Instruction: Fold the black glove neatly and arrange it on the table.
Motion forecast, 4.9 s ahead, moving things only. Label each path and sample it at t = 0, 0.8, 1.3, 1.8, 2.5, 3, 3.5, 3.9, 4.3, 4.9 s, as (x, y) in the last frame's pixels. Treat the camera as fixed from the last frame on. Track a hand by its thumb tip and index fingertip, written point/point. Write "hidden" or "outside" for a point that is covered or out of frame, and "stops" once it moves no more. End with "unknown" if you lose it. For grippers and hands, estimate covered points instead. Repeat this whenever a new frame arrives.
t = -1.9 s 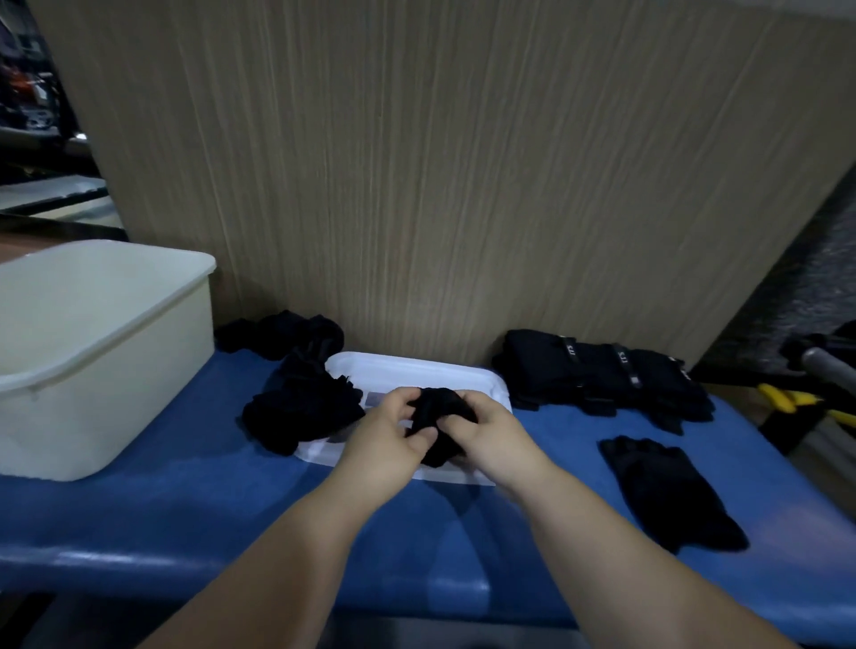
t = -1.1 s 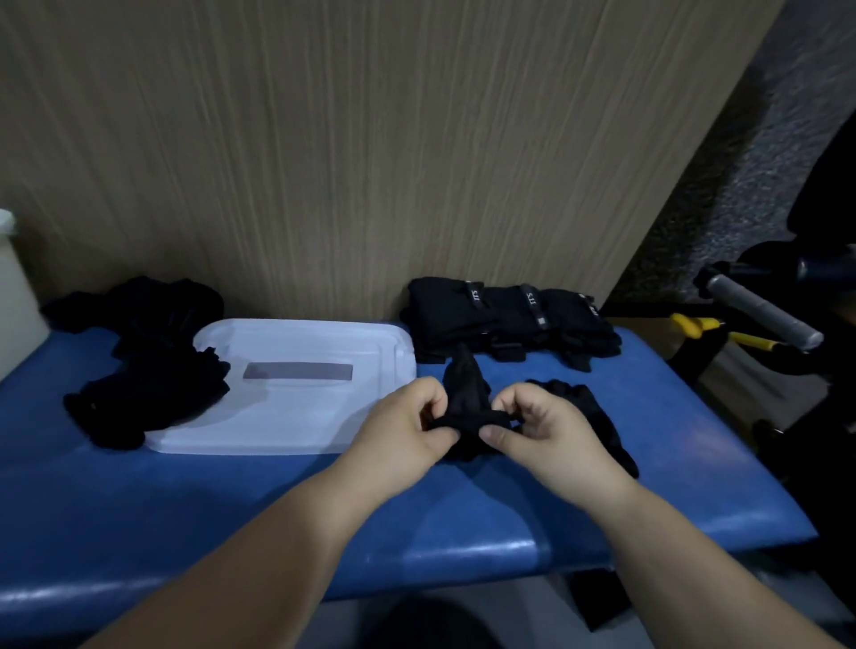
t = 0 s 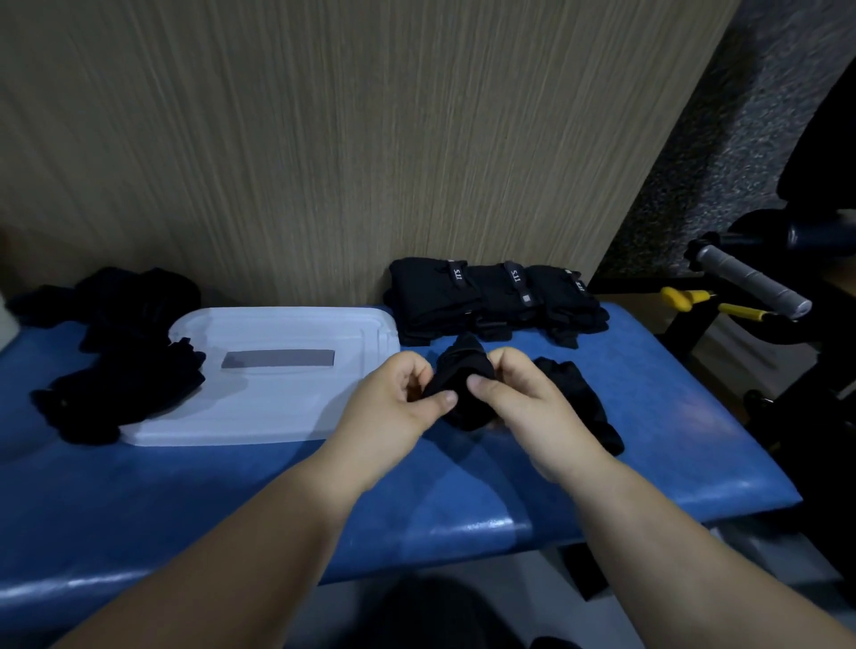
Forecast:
black fingerless glove: (464, 383) (484, 377) (468, 372) (469, 388) (472, 377) (478, 395) (481, 400) (482, 401) (485, 403) (469, 438)
black fingerless glove: (575, 399) (575, 399) (575, 399) (575, 399) (575, 399) (575, 399) (575, 399) (570, 408) (580, 390) (499, 397)
left hand: (459, 393)/(435, 393) (474, 402)/(441, 415) (432, 362)/(449, 372) (415, 336)/(452, 355) (429, 363)/(418, 340) (438, 386)/(451, 355) (481, 405)/(479, 374) (489, 414)/(486, 376) (492, 418)/(493, 379) (464, 366)/(457, 358)
right hand: (467, 384)/(470, 386) (501, 392)/(492, 375) (482, 395)/(479, 358) (487, 369)/(474, 354) (484, 391)/(484, 330) (484, 389)/(490, 348) (504, 392)/(507, 354) (566, 405)/(610, 416) (584, 364)/(586, 364) (536, 353)/(528, 341)

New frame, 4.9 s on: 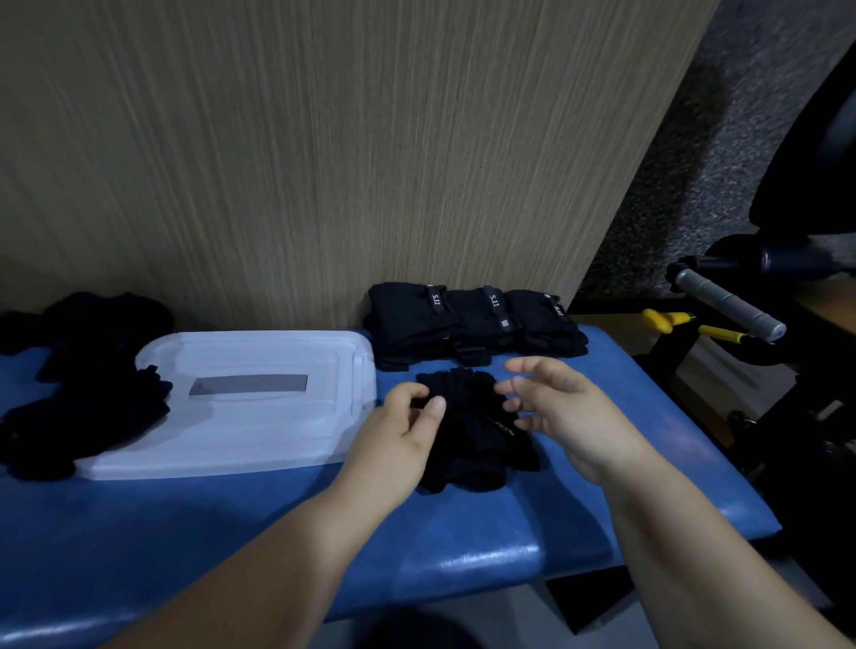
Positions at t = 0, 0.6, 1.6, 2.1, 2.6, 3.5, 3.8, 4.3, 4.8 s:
black fingerless glove: (444, 468) (445, 471) (453, 475) (456, 466) (465, 466) (472, 453) (469, 459) (470, 465) (474, 475)
black fingerless glove: (471, 428) (472, 417) (454, 424) (462, 431) (465, 431) (475, 432) (472, 439) (467, 444) (476, 455)
left hand: (438, 394)/(433, 385) (449, 397)/(453, 397) (443, 422)/(451, 401) (406, 444)/(449, 419) (436, 468)/(452, 423) (436, 414)/(423, 389) (438, 426)/(430, 375) (465, 457)/(464, 401) (453, 443)/(426, 387)
right hand: (512, 380)/(504, 368) (487, 401)/(483, 373) (470, 430)/(459, 401) (496, 445)/(475, 425) (509, 507)/(471, 427) (493, 408)/(488, 400) (495, 417)/(507, 386) (478, 434)/(464, 391) (485, 444)/(495, 405)

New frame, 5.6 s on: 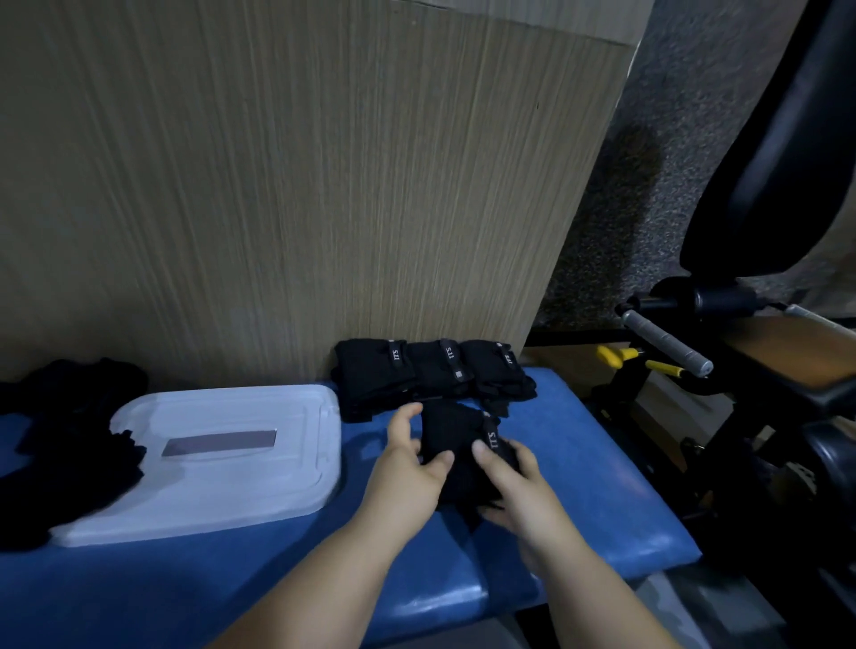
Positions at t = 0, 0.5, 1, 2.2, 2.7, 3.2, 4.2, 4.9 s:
black fingerless glove: (461, 468) (498, 374) hidden hidden hidden hidden hidden hidden
black fingerless glove: (463, 451) (498, 363) (488, 349) stops
black fingerless glove: (35, 498) (35, 498) (35, 498) (35, 498) (35, 498) (57, 478) (179, 468) (319, 453)
black fingerless glove: (91, 468) (91, 468) (91, 468) (91, 468) (91, 468) (114, 460) (135, 447) (166, 447)
left hand: (449, 449)/(424, 401) (488, 361)/(468, 328) (476, 344)/(475, 318) (479, 347)/(472, 324) (362, 359)/(356, 339) (77, 479)/(52, 455) (122, 474)/(109, 433) (289, 486)/(294, 456)
right hand: (473, 443)/(481, 437) (509, 361)/(518, 351) (488, 343)/(506, 333) (498, 342)/(512, 317) (408, 347)/(409, 337) (178, 433)/(187, 424) (195, 449)/(181, 447) (352, 409)/(344, 402)

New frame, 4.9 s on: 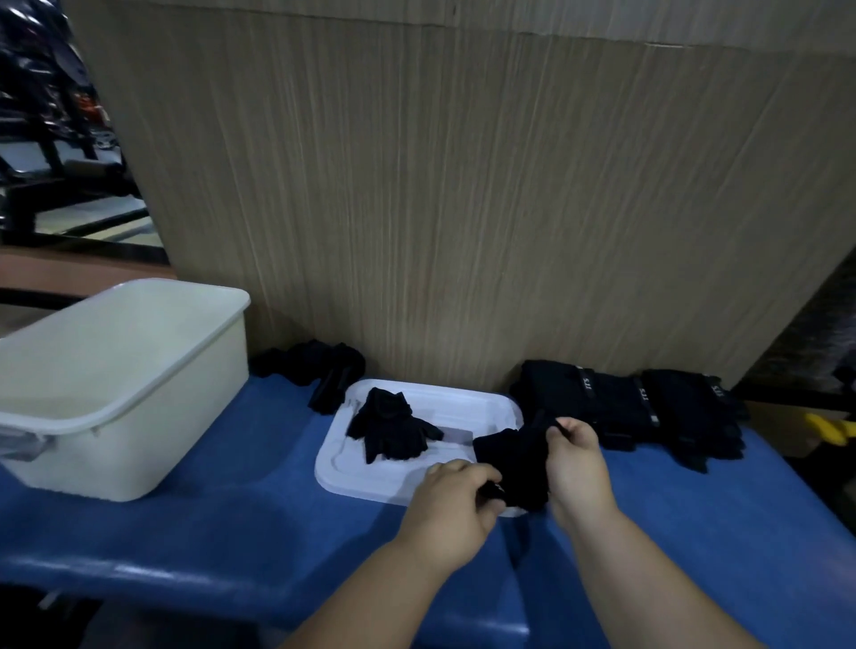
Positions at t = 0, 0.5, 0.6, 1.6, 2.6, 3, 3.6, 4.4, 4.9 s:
black fingerless glove: (515, 463) (586, 500) (604, 512) (607, 484) (599, 507) (601, 502) (591, 510) (648, 513) (641, 513)
left hand: (501, 488)/(502, 461) (576, 522)/(562, 504) (587, 526)/(575, 512) (600, 494)/(592, 487) (573, 502)/(572, 499) (581, 489)/(581, 493) (579, 498)/(563, 458) (634, 489)/(639, 459) (652, 514)/(644, 473)
right hand: (551, 429)/(544, 420) (606, 510)/(633, 477) (613, 527)/(645, 491) (617, 502)/(610, 484) (625, 523)/(631, 512) (645, 523)/(642, 512) (637, 488)/(609, 515) (683, 509)/(698, 467) (662, 516)/(662, 476)

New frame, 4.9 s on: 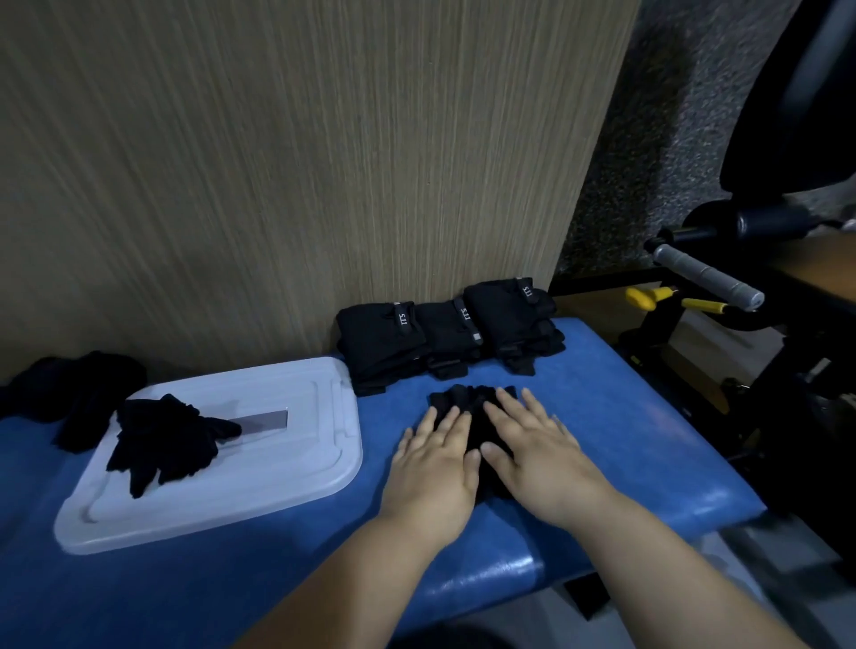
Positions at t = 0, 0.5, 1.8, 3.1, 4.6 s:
black fingerless glove: (479, 435) (469, 440) (496, 428) stops
black fingerless glove: (166, 440) (166, 440) (220, 444) (386, 452) (388, 424)
left hand: (473, 438)/(467, 396) (464, 446)/(443, 400) (181, 432)/(175, 401) (367, 439)/(372, 436) (371, 446)/(351, 414)
right hand: (483, 437)/(485, 394) (484, 442)/(484, 403) (214, 435)/(232, 405) (394, 465)/(389, 443) (389, 447)/(391, 431)

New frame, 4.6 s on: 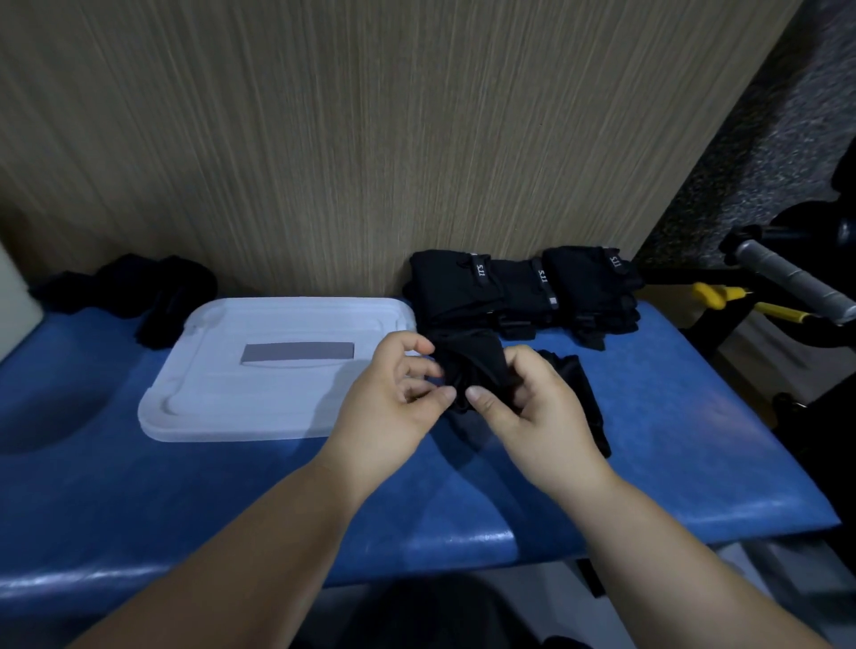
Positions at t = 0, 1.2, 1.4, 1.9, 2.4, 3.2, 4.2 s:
black fingerless glove: (471, 368) (464, 364) (446, 388) (437, 387) (419, 386) (465, 396) (460, 405)
left hand: (451, 387)/(438, 351) (469, 382)/(449, 384) (427, 343)/(451, 361) (416, 364)/(423, 359) (402, 346)/(413, 345) (463, 386)/(457, 367) (431, 373)/(410, 337)
right hand: (469, 391)/(474, 376) (508, 386)/(518, 387) (489, 407)/(490, 402) (483, 403)/(471, 399) (461, 446)/(461, 392) (497, 373)/(501, 341) (471, 399)/(494, 336)

